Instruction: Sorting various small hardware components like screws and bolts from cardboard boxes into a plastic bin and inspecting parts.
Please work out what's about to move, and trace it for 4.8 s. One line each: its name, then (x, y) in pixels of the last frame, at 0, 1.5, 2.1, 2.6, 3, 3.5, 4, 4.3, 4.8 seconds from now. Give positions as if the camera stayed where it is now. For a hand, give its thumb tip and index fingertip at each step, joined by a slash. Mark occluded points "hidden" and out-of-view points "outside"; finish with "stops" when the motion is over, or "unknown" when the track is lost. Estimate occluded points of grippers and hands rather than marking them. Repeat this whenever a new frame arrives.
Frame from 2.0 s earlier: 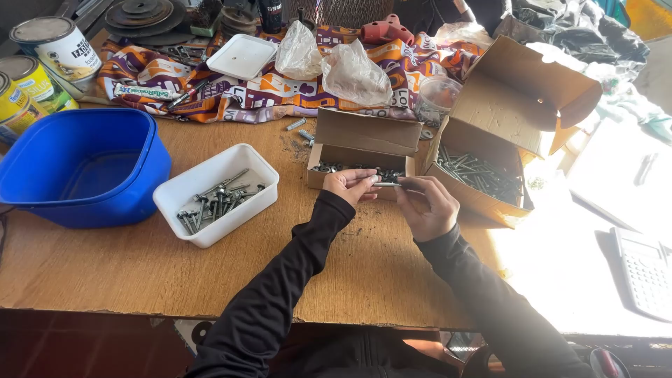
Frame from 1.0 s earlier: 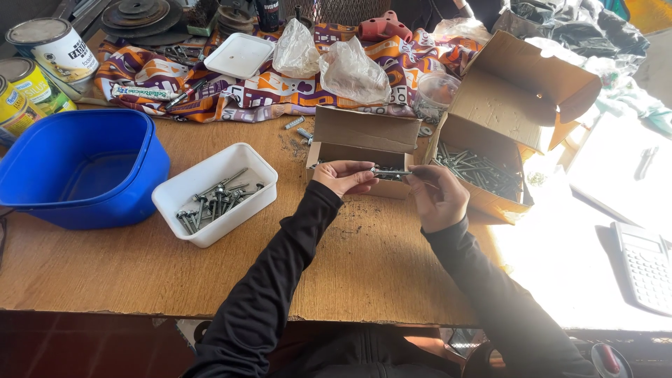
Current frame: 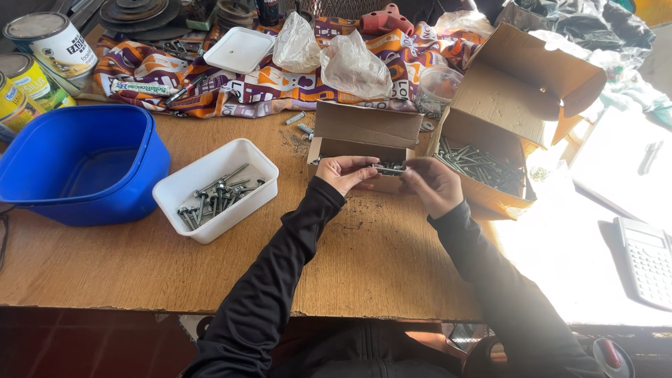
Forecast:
left hand: (378, 170)/(378, 159) (382, 176)/(383, 168) (379, 174)/(381, 167) (380, 177)/(382, 170) stops
right hand: (404, 172)/(404, 165) (410, 167)/(407, 188) (398, 179)/(403, 167) (400, 179)/(402, 175) (403, 175)/(404, 177) (407, 171)/(404, 180) (403, 178)/(399, 171) (402, 178)/(399, 170) (402, 177)/(400, 179)

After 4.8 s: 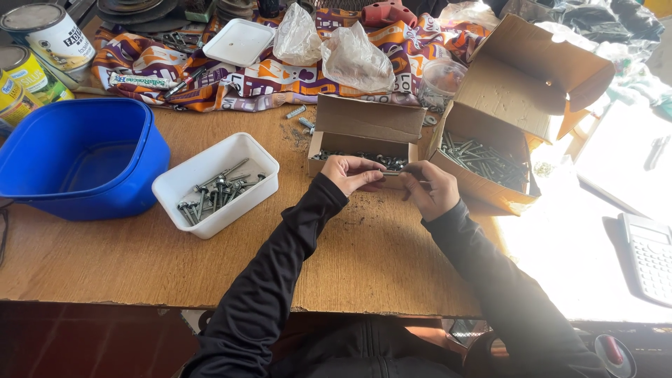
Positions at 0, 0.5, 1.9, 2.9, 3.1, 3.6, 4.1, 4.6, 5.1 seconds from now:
long screw with washer: (394, 173) (395, 176) (395, 180) (397, 171) (407, 184) (405, 182) (400, 179) (406, 183) (406, 182)
left hand: (382, 175)/(383, 168) (384, 175)/(385, 169) (386, 182)/(388, 171) (382, 174)/(383, 170) (397, 184)/(402, 177) (394, 183)/(389, 186) (394, 175)/(385, 186) stops
right hand: (404, 173)/(402, 174) (408, 170)/(405, 191) (409, 171)/(399, 188) (412, 165)/(404, 181) (406, 167)/(405, 189) (401, 180)/(400, 191) (403, 175)/(393, 187) (393, 183)/(391, 183) (394, 189)/(397, 178)

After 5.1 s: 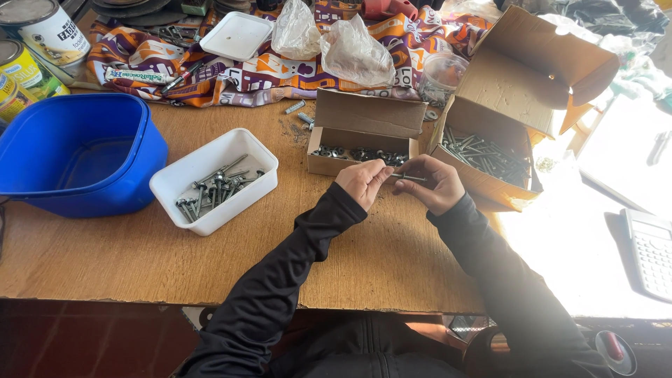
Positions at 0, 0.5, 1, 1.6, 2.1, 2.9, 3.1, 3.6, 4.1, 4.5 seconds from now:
right hand: (394, 185)/(397, 173) (393, 181)/(390, 178) (401, 174)/(392, 189) (406, 170)/(394, 181) (397, 181)/(394, 182) (401, 180)/(406, 163) (400, 172)/(391, 187) (397, 183)/(402, 171) (404, 167)/(393, 182) (408, 170)/(395, 178)

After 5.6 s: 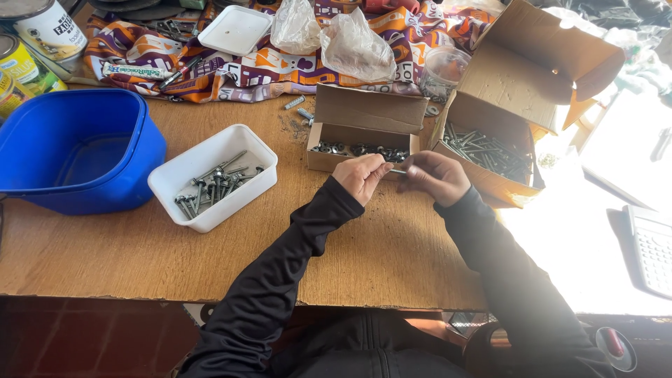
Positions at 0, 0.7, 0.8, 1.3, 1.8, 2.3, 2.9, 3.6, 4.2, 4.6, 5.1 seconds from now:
right hand: (403, 171)/(400, 166) (408, 165)/(398, 187) (400, 176)/(401, 172) (400, 179)/(402, 170) (403, 179)/(407, 166) (415, 158)/(399, 176) (406, 170)/(401, 167) (409, 168)/(407, 161) (408, 169)/(404, 174) (406, 179)/(410, 163) (414, 160)/(404, 174)

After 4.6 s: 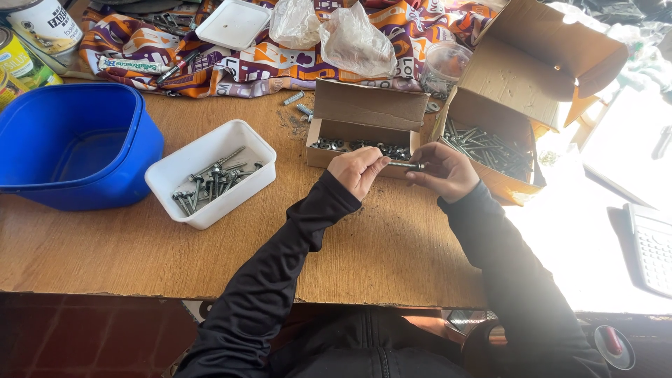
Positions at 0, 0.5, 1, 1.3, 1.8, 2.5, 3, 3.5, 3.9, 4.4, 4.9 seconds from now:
long screw with washer: (404, 164) (401, 166) (402, 163) (398, 162) (400, 161) (223, 165) hidden hidden hidden hidden hidden
left hand: (386, 158)/(376, 171) (386, 158)/(376, 171) (383, 156)/(375, 169) (381, 155)/(373, 168) (382, 154)/(372, 167) (213, 163)/(210, 173) (353, 149)/(350, 144) (351, 132)/(354, 136) (349, 139)/(353, 142) (356, 131)/(362, 129) (368, 148)/(365, 135)
right hand: (406, 176)/(410, 160) (414, 157)/(404, 171) (405, 176)/(412, 160) (410, 166)/(409, 162) (407, 172)/(408, 159) (497, 130)/(499, 124) (487, 164)/(476, 147) (480, 164)/(474, 152) (488, 162)/(481, 158) (486, 163)/(485, 162) (421, 160)/(425, 147)

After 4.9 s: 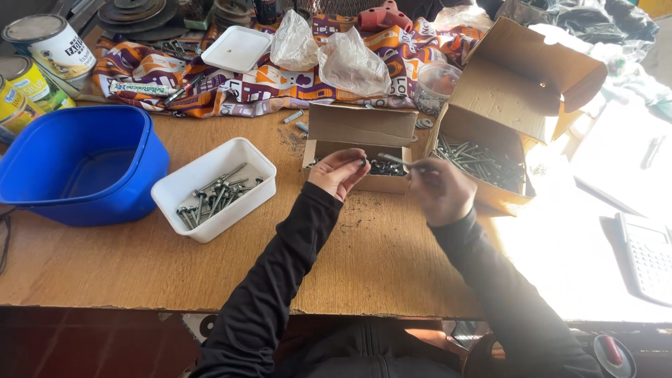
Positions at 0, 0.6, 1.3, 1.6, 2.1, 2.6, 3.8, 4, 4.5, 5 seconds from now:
long silver screw: (397, 161) (387, 172) (392, 167) (394, 172) (392, 168) (389, 173) (388, 176) stops
small metal washer: (364, 161) (369, 167) (373, 167) (378, 171) (375, 167) (373, 171) stops
left hand: (363, 164)/(360, 152) (369, 169)/(370, 158) (374, 173)/(374, 159) (379, 177)/(379, 164) (375, 175)/(375, 162) (377, 178)/(375, 165) stops
right hand: (413, 175)/(417, 162) (401, 182)/(402, 175) (409, 170)/(407, 163) (414, 165)/(406, 177) (405, 175)/(406, 158) (409, 170)/(403, 182) (408, 168)/(400, 191) (404, 173)/(399, 194) (406, 172)/(397, 171) (403, 173)/(398, 180)

